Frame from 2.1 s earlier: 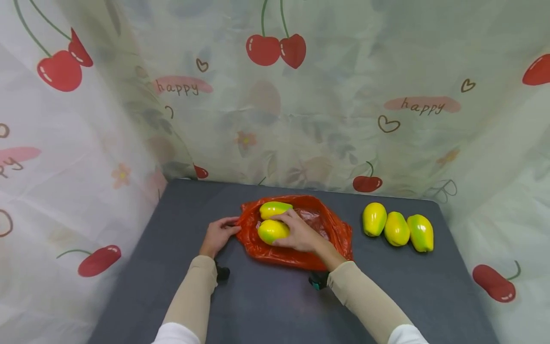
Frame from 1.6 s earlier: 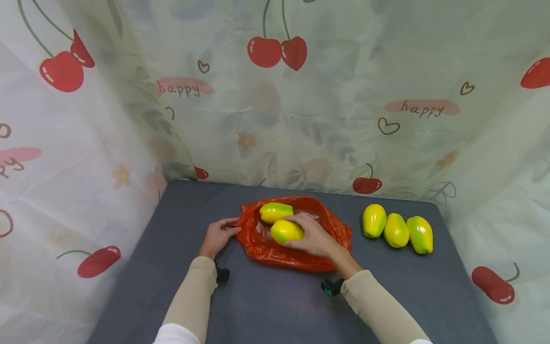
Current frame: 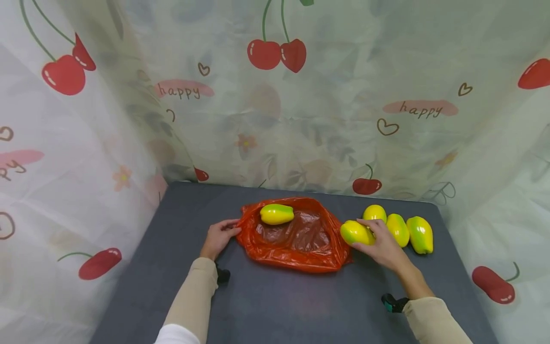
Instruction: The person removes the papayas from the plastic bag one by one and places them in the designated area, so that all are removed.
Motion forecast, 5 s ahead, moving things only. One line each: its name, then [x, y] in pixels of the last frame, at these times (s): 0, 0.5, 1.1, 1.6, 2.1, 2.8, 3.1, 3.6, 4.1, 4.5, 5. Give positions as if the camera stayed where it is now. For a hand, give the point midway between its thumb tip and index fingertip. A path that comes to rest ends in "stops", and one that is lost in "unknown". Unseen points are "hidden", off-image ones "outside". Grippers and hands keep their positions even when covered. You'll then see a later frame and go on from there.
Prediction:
yellow-green papaya: [358, 234] [366, 246] [370, 250] stops
right hand: [351, 230] [361, 241] [366, 243] [365, 242] [363, 244] [362, 240] [361, 235] [353, 223] [339, 221] [323, 222] [307, 224]

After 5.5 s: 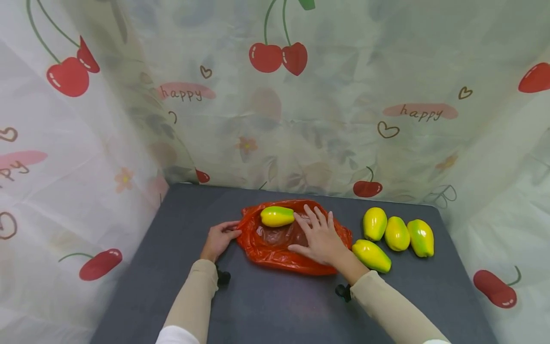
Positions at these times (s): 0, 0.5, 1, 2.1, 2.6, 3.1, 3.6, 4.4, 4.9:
yellow-green papaya: [278, 217] [278, 217] [278, 217] [275, 217] [274, 216] [276, 216] [277, 215] [296, 221] [313, 224]
right hand: [292, 228] [282, 224] [279, 219] [268, 215] [270, 213] [273, 213] [273, 212] [291, 218] [307, 220]

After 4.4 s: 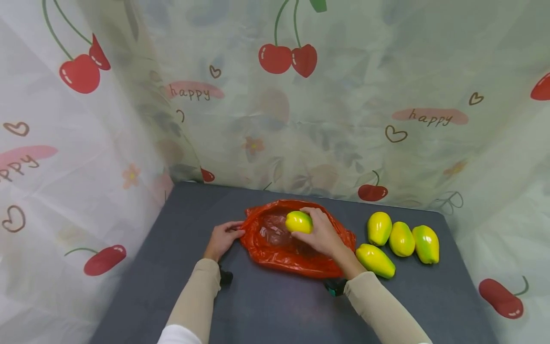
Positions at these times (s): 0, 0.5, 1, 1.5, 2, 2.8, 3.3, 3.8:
yellow-green papaya: [301, 223] [318, 226] [339, 228] [368, 228] [396, 235] [416, 259] [413, 267] [411, 268]
right hand: [296, 219] [312, 222] [332, 222] [360, 223] [389, 229] [408, 250] [406, 259] [405, 259]

